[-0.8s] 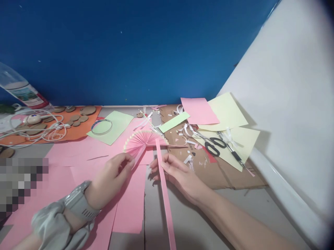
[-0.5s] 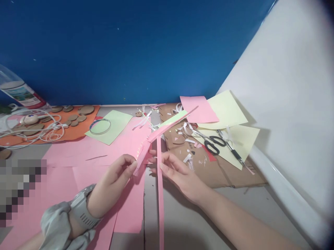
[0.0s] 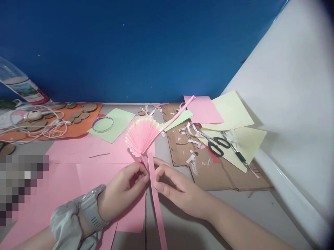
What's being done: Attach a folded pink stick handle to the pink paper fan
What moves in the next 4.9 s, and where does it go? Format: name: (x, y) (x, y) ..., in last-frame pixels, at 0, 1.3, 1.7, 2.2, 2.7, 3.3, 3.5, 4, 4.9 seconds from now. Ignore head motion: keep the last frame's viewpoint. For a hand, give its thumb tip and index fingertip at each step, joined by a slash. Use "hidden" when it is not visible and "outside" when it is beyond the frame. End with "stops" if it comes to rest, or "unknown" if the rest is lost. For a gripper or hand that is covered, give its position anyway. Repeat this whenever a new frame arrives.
pink pleated paper fan: (142, 139) hidden (141, 164) (142, 154) (148, 154) (154, 153) (155, 155) (151, 152) (143, 147)
right hand: (156, 182)/(157, 187) (155, 192)/(159, 197) (156, 185)/(161, 194) (155, 183)/(158, 190) (158, 178)/(161, 185) (156, 184)/(158, 191) (157, 189)/(157, 195) (157, 189)/(159, 195) (153, 180)/(153, 188)

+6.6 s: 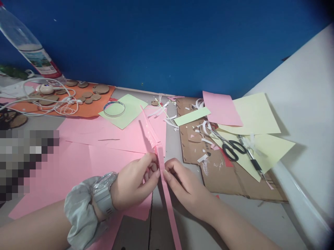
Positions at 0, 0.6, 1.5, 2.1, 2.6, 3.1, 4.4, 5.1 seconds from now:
pink pleated paper fan: (153, 140) (154, 142) (161, 155) (138, 139) (145, 145) (154, 156) (138, 147) (139, 144)
folded pink stick handle: (168, 196) (163, 197) (158, 204) (160, 186) (161, 186) (146, 185) (160, 182) (162, 173)
left hand: (157, 172)/(159, 170) (160, 166)/(152, 176) (165, 175)/(149, 184) (144, 149)/(142, 162) (141, 152)/(145, 165) (150, 151)/(146, 166) (143, 153)/(142, 168) (151, 155)/(148, 170)
right hand: (166, 170)/(166, 179) (162, 173)/(164, 184) (170, 164)/(181, 178) (157, 190)/(164, 176) (165, 192)/(160, 175) (158, 206)/(150, 188) (160, 188)/(159, 185) (161, 175)/(167, 184)

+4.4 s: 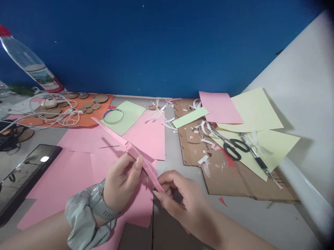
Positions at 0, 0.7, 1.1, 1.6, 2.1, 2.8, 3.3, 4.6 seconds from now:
pink pleated paper fan: (135, 153) (136, 150) (136, 149) (139, 149) (140, 150) (151, 157) (161, 151) (165, 134)
folded pink stick handle: (158, 187) (160, 178) (158, 177) (161, 175) (162, 177) (177, 202) (177, 211) (191, 175)
left hand: (140, 159)/(140, 173) (148, 160)/(146, 176) (146, 159)/(147, 172) (158, 166)/(151, 177) (161, 169)/(153, 180) (165, 189)/(166, 196) (163, 170)/(159, 194) (149, 156)/(146, 160)
right hand: (158, 194)/(158, 190) (159, 180)/(166, 189) (160, 175)/(169, 191) (164, 174)/(173, 191) (161, 175)/(171, 188) (170, 168)/(167, 170) (181, 169)/(176, 169) (182, 161)/(180, 173)

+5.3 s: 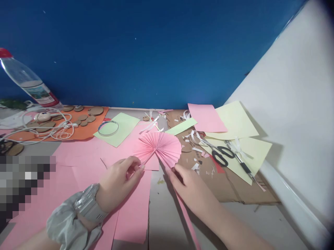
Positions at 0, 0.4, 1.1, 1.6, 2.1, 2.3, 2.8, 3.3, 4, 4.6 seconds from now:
pink pleated paper fan: (158, 148) (157, 149) (148, 153) (147, 152) (145, 153) (145, 153) (143, 152) (143, 153) (142, 156) (134, 165)
folded pink stick handle: (178, 197) (183, 188) (177, 187) (167, 194) (168, 186) (168, 185) (169, 174) (162, 179) (159, 180) (162, 175)
left hand: (143, 168)/(141, 168) (147, 174)/(146, 173) (153, 201)/(161, 197) (155, 199)/(163, 198) (152, 215)/(152, 223) (151, 219)/(150, 224) (142, 200)/(144, 210) (150, 181)/(149, 155) (145, 174)/(147, 157) (153, 193)/(158, 166)
right hand: (168, 169)/(179, 181) (175, 167)/(178, 175) (168, 174)/(174, 184) (165, 184)/(167, 183) (160, 185)/(168, 181) (156, 191)/(166, 179) (172, 176)/(169, 176) (168, 180)/(164, 183) (161, 178)/(162, 183) (169, 177)/(165, 178)

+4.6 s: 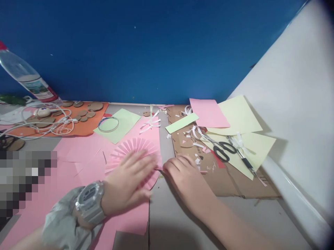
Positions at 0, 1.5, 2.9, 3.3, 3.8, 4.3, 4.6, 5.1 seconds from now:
pink pleated paper fan: (135, 160) (126, 172) (126, 183) (124, 178) (123, 179) (124, 178) (124, 179) (124, 199)
folded pink stick handle: (163, 169) (173, 161) (165, 132) (160, 123) (159, 123) (156, 120) (160, 124) (176, 145)
black-handled scissors: (217, 147) (217, 147) (217, 147) (219, 144) (222, 145) (205, 137) (225, 133) (192, 162)
left hand: (153, 187)/(159, 161) (170, 163)/(161, 167) (163, 132)/(160, 144) (160, 125)/(156, 137) (157, 125)/(160, 135) (155, 122)/(158, 131) (160, 125)/(160, 137) (179, 143)/(177, 158)
right hand: (170, 171)/(166, 172) (182, 162)/(181, 165) (213, 138)/(207, 135) (223, 149)/(226, 144) (232, 156)/(233, 155) (207, 146)/(212, 135) (212, 141)/(215, 136) (190, 174)/(186, 170)

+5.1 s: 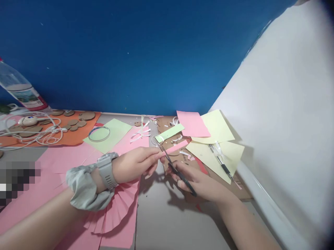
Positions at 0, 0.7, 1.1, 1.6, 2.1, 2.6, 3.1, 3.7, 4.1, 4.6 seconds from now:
pink pleated paper fan: (111, 207) (109, 205) (109, 205) (109, 205) (109, 205) (107, 203) (102, 204) (108, 207) stops
folded pink stick handle: (161, 154) (161, 157) (160, 156) (159, 155) (158, 155) (157, 153) (155, 144) (162, 153) (160, 153) (158, 154)
black-handled scissors: (173, 169) (170, 167) (169, 166) (168, 167) (167, 165) (172, 160) (183, 152) (173, 169) (170, 168) (169, 168)
left hand: (163, 152)/(163, 166) (163, 157)/(157, 169) (162, 156)/(156, 168) (161, 155)/(153, 167) (161, 154)/(155, 165) (161, 153)/(158, 165) (158, 145)/(156, 160) (163, 152)/(152, 168) (163, 154)/(153, 168) (161, 154)/(155, 167)
right hand: (175, 181)/(171, 177) (170, 180)/(171, 181) (168, 179)/(173, 182) (167, 176)/(174, 182) (166, 175)/(170, 180) (169, 170)/(169, 174) (191, 157)/(189, 154) (172, 180)/(168, 181) (169, 178)/(171, 185) (170, 175)/(174, 184)

